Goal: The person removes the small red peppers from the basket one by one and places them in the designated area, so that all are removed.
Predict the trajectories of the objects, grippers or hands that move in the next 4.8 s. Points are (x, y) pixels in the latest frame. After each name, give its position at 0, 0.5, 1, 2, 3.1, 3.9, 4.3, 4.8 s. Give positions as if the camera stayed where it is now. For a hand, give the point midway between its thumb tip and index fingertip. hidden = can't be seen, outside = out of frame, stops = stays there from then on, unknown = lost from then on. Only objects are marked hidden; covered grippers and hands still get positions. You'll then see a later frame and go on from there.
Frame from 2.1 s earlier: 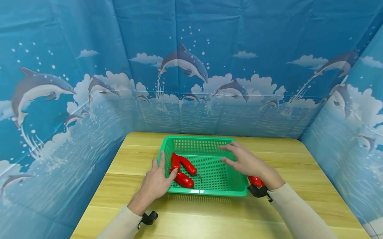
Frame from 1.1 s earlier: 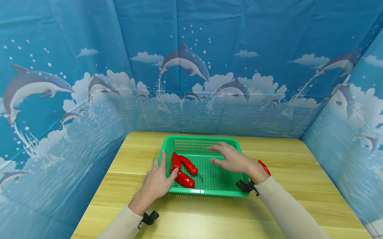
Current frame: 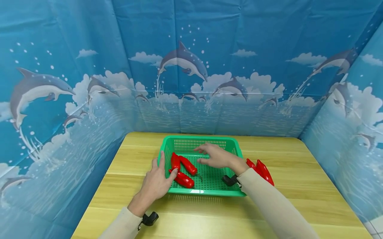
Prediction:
right hand: (201, 156) (196, 158) (192, 159) (189, 161) (191, 164) (193, 163) stops

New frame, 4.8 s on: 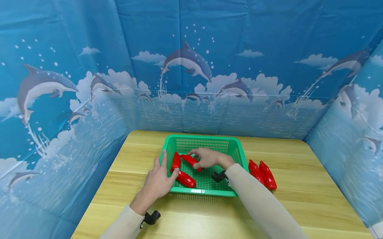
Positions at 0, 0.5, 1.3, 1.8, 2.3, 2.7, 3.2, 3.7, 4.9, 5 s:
red chili pepper: (192, 162) (193, 161) (194, 160) (194, 159) (195, 159) (196, 159) (199, 160) (202, 159) (211, 158) (212, 158)
right hand: (196, 162) (196, 162) (198, 161) (197, 160) (198, 160) (200, 160) (202, 159) (206, 159) (217, 158) (218, 158)

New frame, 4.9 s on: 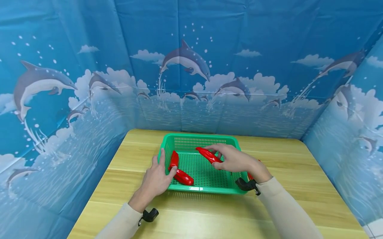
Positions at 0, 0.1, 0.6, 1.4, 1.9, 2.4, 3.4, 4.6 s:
red chili pepper: (209, 156) (210, 156) (214, 156) (220, 156) (226, 155) (230, 155) (243, 157) (258, 161)
right hand: (214, 156) (215, 156) (219, 157) (224, 157) (231, 157) (235, 157) (247, 158) (261, 162)

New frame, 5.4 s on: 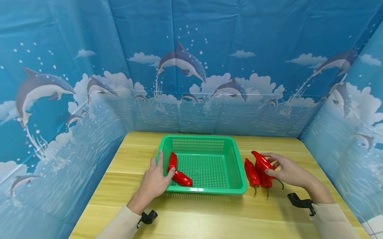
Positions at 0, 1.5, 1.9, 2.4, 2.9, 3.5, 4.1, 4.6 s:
red chili pepper: (264, 163) (273, 169) (273, 170) (274, 172) (274, 173) (274, 174) stops
right hand: (267, 163) (277, 167) (277, 168) (278, 169) (279, 170) stops

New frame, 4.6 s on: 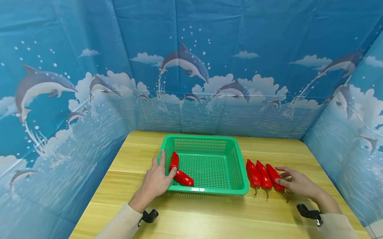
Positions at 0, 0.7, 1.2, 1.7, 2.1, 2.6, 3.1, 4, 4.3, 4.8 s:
right hand: (281, 174) (280, 174) (282, 174) (282, 171) (279, 167) (274, 164) (261, 159) (237, 153) (229, 152) (217, 152)

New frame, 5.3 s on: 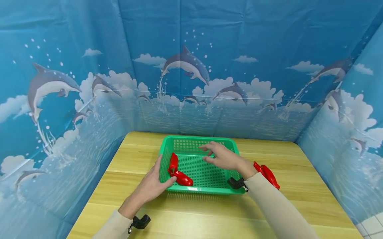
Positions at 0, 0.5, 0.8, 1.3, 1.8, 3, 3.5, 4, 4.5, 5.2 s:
right hand: (206, 153) (199, 152) (196, 152) (191, 154) (186, 157) (177, 161) (177, 162) (177, 164) (179, 166) (178, 168)

